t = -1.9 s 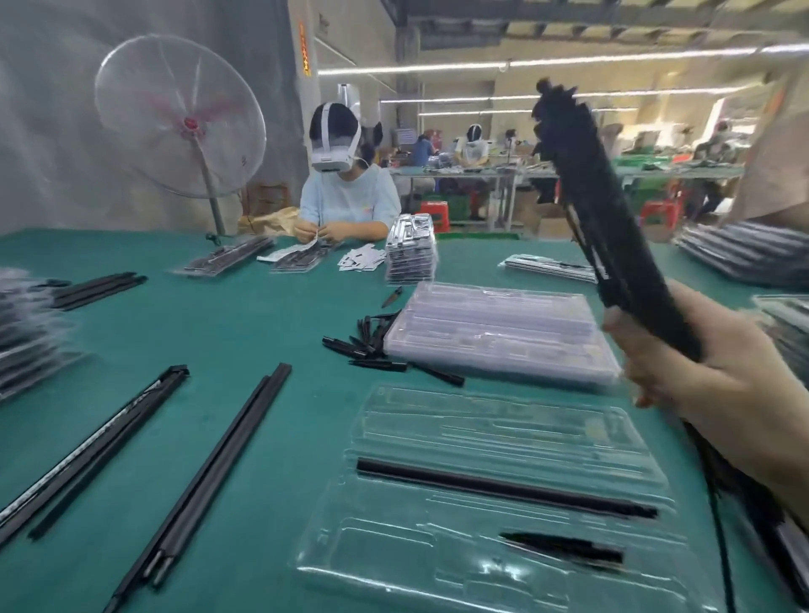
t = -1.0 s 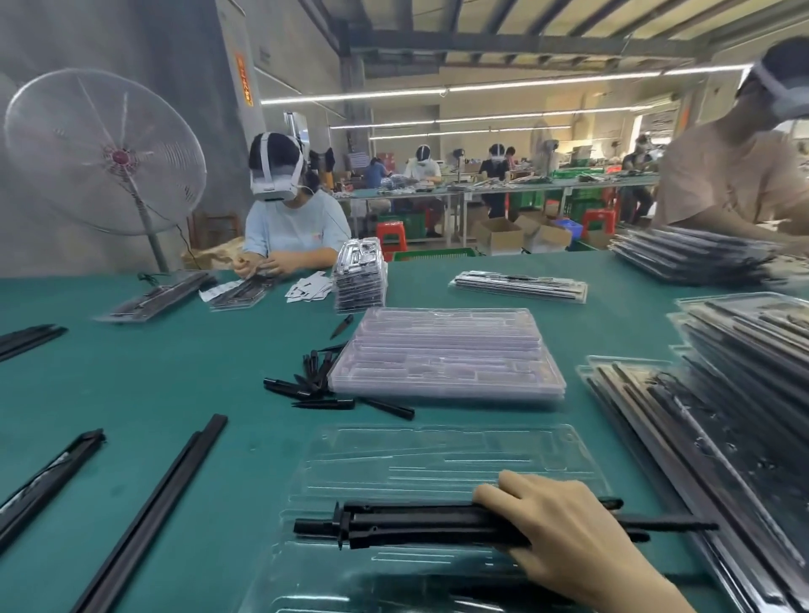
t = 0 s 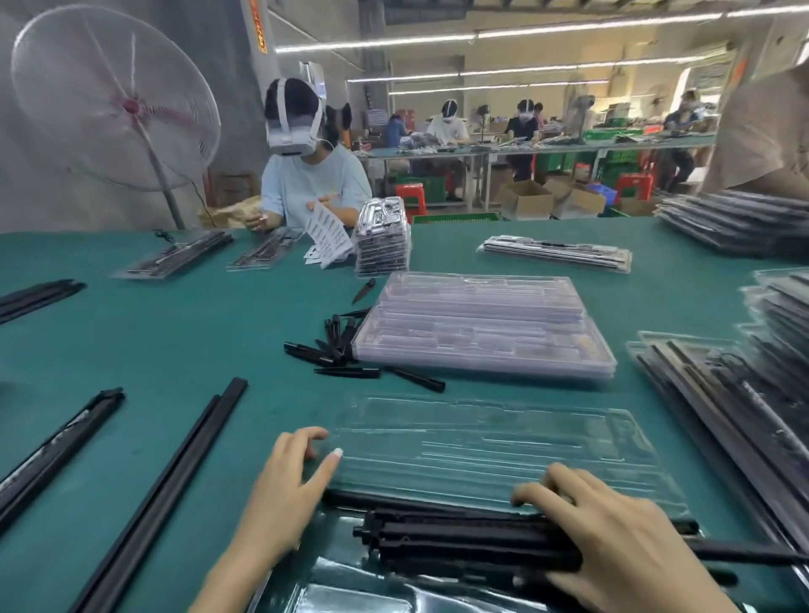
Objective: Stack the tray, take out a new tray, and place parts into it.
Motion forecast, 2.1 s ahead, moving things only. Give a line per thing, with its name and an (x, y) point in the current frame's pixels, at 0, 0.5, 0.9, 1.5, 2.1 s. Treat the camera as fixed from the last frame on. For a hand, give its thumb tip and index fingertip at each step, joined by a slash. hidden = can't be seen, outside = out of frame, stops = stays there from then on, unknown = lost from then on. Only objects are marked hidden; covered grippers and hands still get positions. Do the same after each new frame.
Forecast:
black folding LED lamp with cable: (537, 541) (512, 528) (490, 533) (493, 524) (491, 522)
left hand: (338, 454)/(332, 438) (329, 448)/(317, 445) (329, 453)/(319, 447) (390, 503)/(412, 507) (397, 521)/(419, 506)
right hand: (536, 607)/(520, 531) (499, 552)/(499, 509) (463, 540)/(463, 512) (512, 535)/(532, 525) (520, 580)/(510, 547)

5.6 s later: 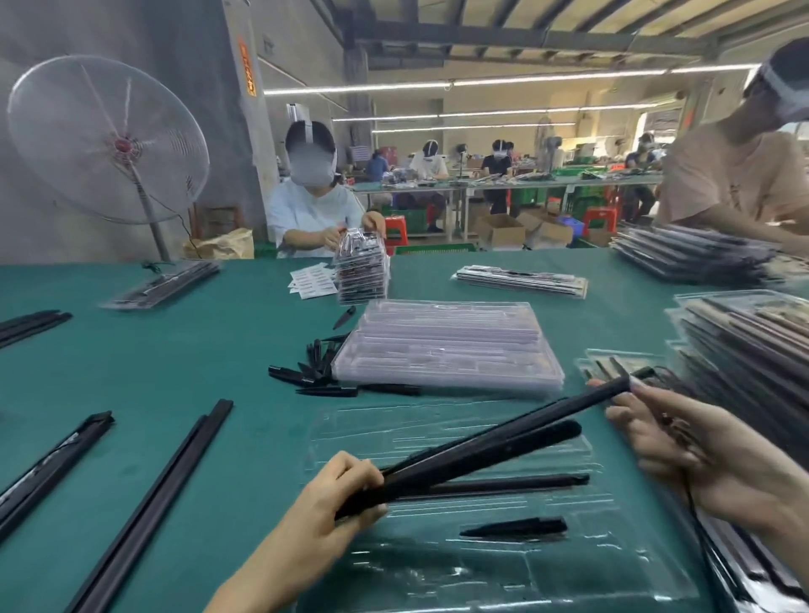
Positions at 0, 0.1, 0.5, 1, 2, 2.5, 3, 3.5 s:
black folding LED lamp with cable: hidden hidden (444, 500) (456, 511) (443, 513) (444, 515) (444, 515) (430, 520)

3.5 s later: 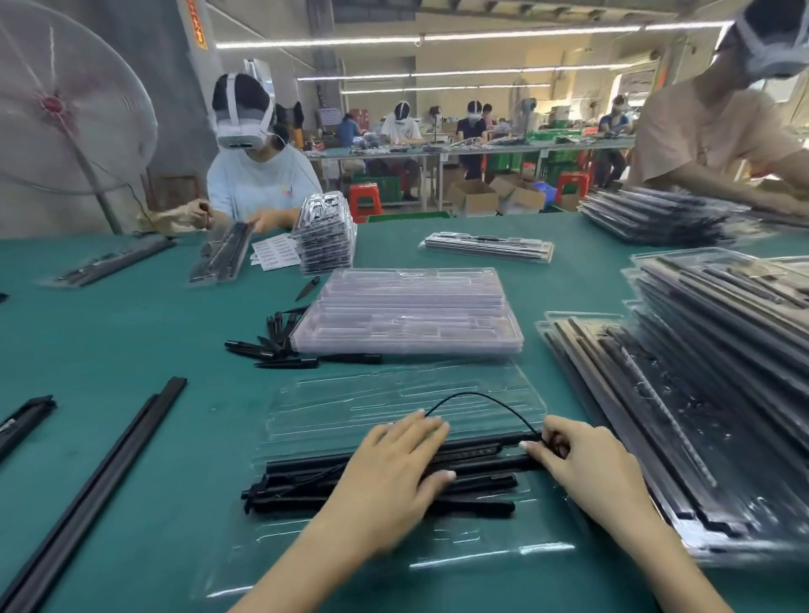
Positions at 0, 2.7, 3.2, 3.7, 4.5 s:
black folding LED lamp with cable: (386, 483) hidden (363, 463) stops

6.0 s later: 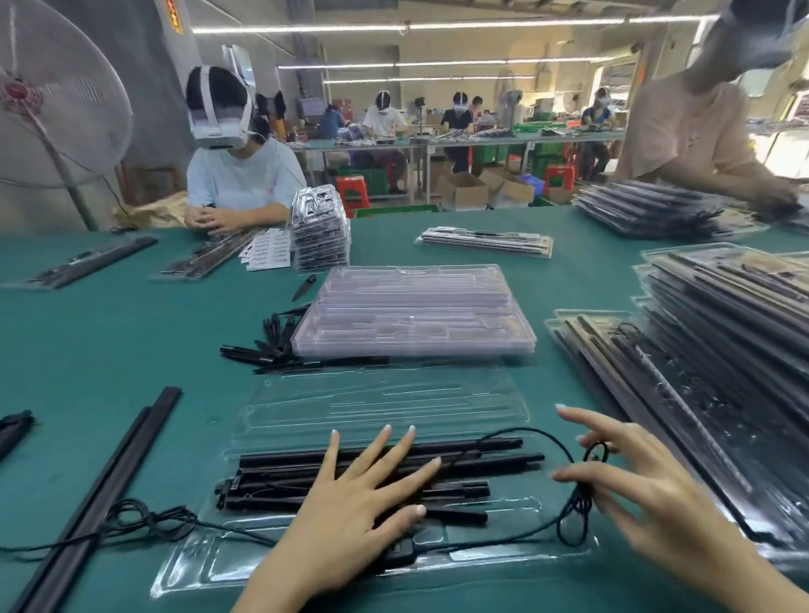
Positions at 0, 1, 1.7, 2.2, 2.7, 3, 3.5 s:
left hand: (422, 509)/(444, 460) (432, 525)/(452, 470) (431, 520)/(460, 475) (432, 520)/(461, 474) (483, 499)/(502, 461) (477, 521)/(496, 483) (524, 517)/(484, 433)
right hand: (578, 476)/(556, 482) (614, 512)/(554, 474) (515, 498)/(482, 482) (497, 525)/(515, 516) (508, 521)/(505, 523) (548, 530)/(505, 510) (542, 536)/(511, 533)

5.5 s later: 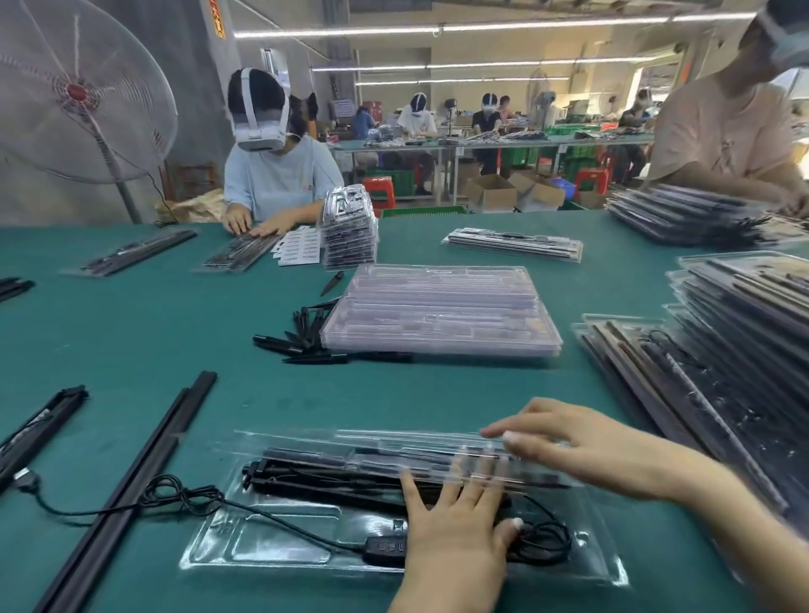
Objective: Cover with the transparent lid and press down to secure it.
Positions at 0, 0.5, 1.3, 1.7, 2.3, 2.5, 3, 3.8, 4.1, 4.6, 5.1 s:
right hand: (509, 437)/(476, 438) (490, 510)/(473, 467) (491, 524)/(467, 451) (488, 504)/(481, 474) (487, 503)/(480, 476) (484, 502)/(479, 479) (489, 503)/(484, 488) (490, 526)/(494, 497) (486, 506)/(493, 492) stops

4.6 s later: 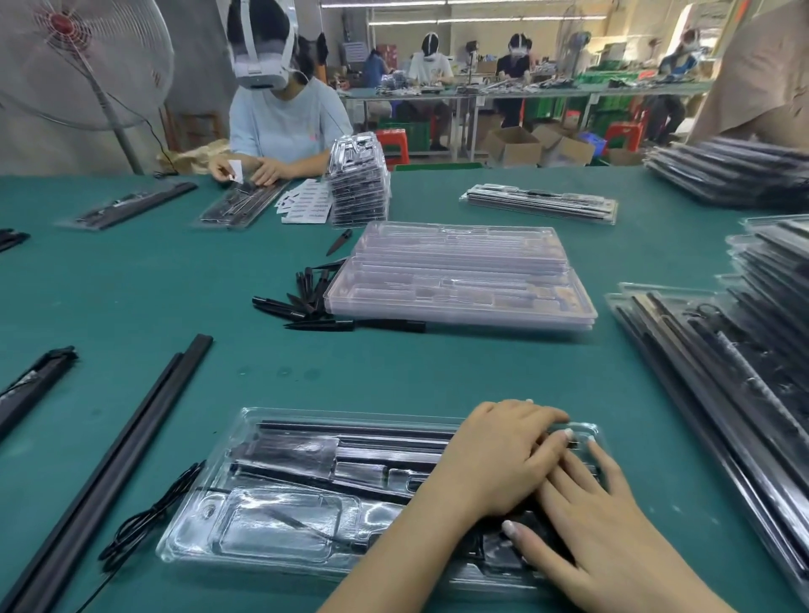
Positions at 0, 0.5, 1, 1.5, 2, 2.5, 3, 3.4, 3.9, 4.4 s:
left hand: (564, 427)/(568, 410) (563, 427)/(566, 412) (563, 426)/(566, 411) (563, 426)/(566, 411) (565, 422)/(569, 401) (588, 475)/(570, 411) (584, 470)/(570, 416) (604, 497)/(571, 416) (610, 514)/(571, 416) (617, 508)/(573, 414)
right hand: (509, 505)/(514, 476) (509, 507)/(510, 476) (508, 505)/(507, 471) (508, 509)/(506, 474) (538, 479)/(510, 468) (585, 543)/(586, 431) (610, 549)/(532, 386) (608, 551)/(533, 381) (613, 550)/(530, 389) (610, 552)/(528, 395)

